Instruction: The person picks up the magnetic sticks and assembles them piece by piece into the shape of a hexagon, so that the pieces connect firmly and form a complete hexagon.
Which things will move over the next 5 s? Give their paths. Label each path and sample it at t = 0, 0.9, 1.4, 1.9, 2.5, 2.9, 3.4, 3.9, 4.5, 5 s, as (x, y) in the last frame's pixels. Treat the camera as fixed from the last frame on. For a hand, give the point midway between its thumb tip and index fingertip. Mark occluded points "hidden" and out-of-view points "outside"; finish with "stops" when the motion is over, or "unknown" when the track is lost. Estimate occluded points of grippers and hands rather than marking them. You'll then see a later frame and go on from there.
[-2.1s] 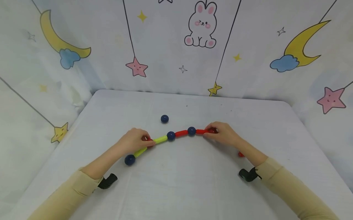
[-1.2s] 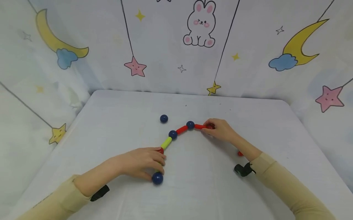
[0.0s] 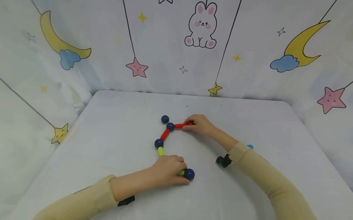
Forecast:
chain of magnetic sticks and balls: (159, 144) (160, 157) (159, 157) (158, 160) (156, 164) (156, 167) (156, 168) (154, 171) stops
light blue magnetic stick: (250, 147) (250, 147) (250, 147) (237, 143) (190, 132) (184, 133) (182, 133) (178, 133) stops
dark blue magnetic ball: (165, 119) (165, 119) (165, 119) (165, 119) (165, 119) (165, 119) (165, 119) (165, 119) (169, 119) (191, 127)
left hand: (188, 179) (188, 133) (187, 130) (184, 130) (179, 131) (176, 132) (179, 133) (174, 133) stops
right hand: (185, 127) (197, 126) (242, 143) (236, 144) (190, 134) (183, 133) (184, 134) (178, 118) (168, 120) (191, 128)

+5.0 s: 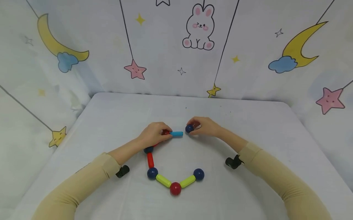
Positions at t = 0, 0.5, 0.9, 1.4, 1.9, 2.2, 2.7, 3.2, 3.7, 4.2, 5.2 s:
chain of magnetic sticks and balls: (152, 173) (153, 173) (154, 172) (153, 171) (154, 172) (154, 172) (153, 171) (154, 171) (153, 157) (155, 153) (156, 140)
light blue magnetic stick: (176, 134) (178, 133) (179, 133) (181, 131) (183, 131) (183, 131) (183, 131) (183, 131) (180, 134) (189, 130) (191, 133)
dark blue magnetic ball: (189, 128) (190, 133) (189, 132) (189, 133) (190, 133) (190, 133) (191, 133) (191, 133) (191, 134) (199, 133) (198, 141)
red magnetic stick: (247, 156) (247, 156) (247, 156) (247, 156) (247, 156) (239, 153) (202, 142) (199, 141) (199, 142) (204, 143) (195, 152)
left hand: (172, 135) (173, 135) (175, 134) (186, 134) (189, 134) (189, 133) (190, 134) (190, 134) (200, 173) (189, 174) (190, 166)
right hand: (190, 129) (192, 134) (191, 133) (192, 134) (237, 152) (237, 156) (202, 142) (199, 140) (191, 135) (198, 134) (197, 153)

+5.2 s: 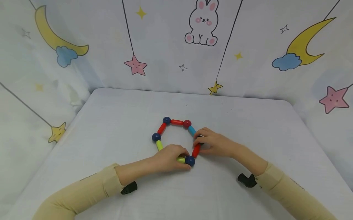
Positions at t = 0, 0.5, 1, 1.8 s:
chain of magnetic sticks and balls: (157, 137) (164, 154) (162, 139) (167, 138)
light blue magnetic stick: (192, 131) (193, 132) (197, 132) (203, 128)
dark blue magnetic ball: (200, 139) (200, 141) (203, 138) (209, 135)
red magnetic stick: (196, 150) (195, 151) (200, 150) (206, 146)
left hand: (191, 164) (180, 138) (167, 131) (173, 130)
right hand: (198, 151) (196, 140) (200, 137) (207, 134)

